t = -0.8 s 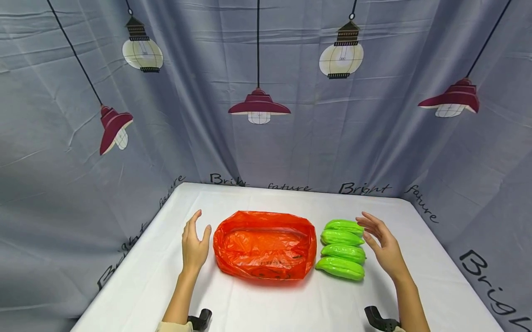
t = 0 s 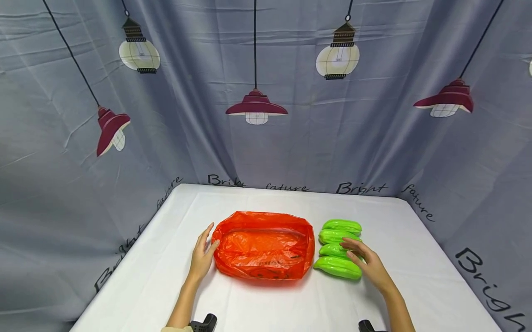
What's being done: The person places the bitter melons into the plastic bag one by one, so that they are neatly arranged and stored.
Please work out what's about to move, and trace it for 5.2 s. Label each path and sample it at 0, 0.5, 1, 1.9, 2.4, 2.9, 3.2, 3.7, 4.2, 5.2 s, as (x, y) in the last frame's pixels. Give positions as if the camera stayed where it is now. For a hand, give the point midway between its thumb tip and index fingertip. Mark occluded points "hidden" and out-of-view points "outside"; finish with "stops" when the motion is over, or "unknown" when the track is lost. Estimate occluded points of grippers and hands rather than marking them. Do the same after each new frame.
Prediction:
green bitter melon: (338, 267) (338, 267) (338, 267) (338, 267) (337, 266) (337, 267) (337, 267) (337, 266) (337, 267) (328, 255)
right hand: (352, 246) (348, 253) (345, 257) (340, 266) (340, 268) (340, 268) (341, 268) (342, 267) (343, 268) (337, 254)

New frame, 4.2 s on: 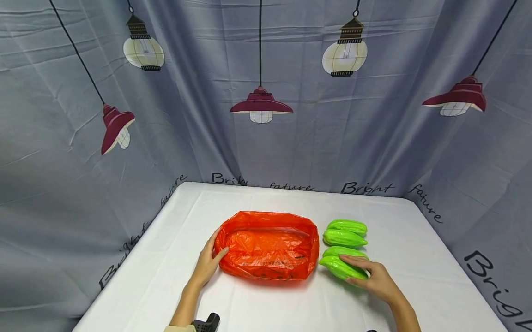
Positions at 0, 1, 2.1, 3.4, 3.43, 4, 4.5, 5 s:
green bitter melon: (343, 268) (333, 256) (299, 227) (250, 234) (249, 235) (239, 246) stops
right hand: (349, 270) (342, 255) (307, 224) (257, 229) (256, 229) (245, 239) (243, 242) (241, 241)

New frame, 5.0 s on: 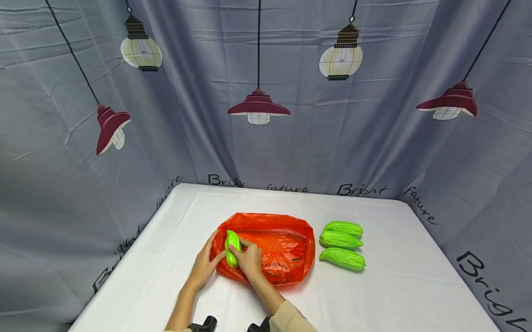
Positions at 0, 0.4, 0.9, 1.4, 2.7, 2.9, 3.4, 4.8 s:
right hand: (238, 242) (239, 243) (246, 239) (259, 228) (346, 245) (347, 248) (347, 254) (345, 265)

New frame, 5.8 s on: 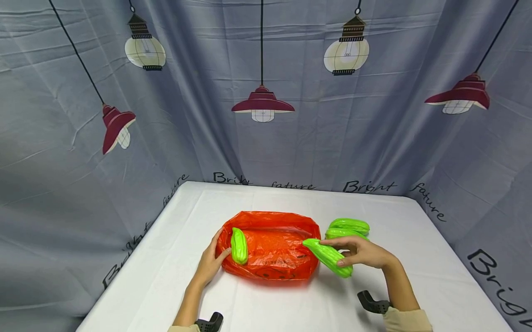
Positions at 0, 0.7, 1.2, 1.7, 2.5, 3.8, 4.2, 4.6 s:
green bitter melon: (329, 256) (313, 226) (301, 221) (285, 222) (259, 237) (254, 248) stops
right hand: (336, 254) (320, 224) (309, 219) (292, 220) (264, 232) (255, 242) stops

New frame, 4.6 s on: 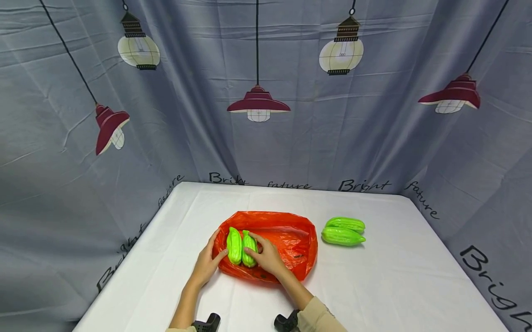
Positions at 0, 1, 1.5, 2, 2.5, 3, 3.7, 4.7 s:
right hand: (250, 242) (256, 239) (264, 239) (282, 233) (317, 214) (340, 222) (343, 231) (342, 234)

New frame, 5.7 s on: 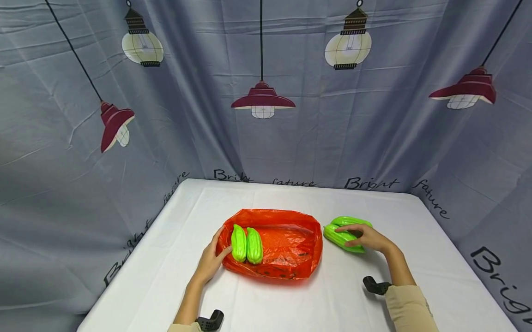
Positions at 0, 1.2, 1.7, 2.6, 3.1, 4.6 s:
green bitter melon: (344, 238) (342, 237) (334, 228) (309, 226) (300, 228) (269, 245)
right hand: (346, 239) (347, 236) (342, 227) (317, 228) (305, 231) (271, 244)

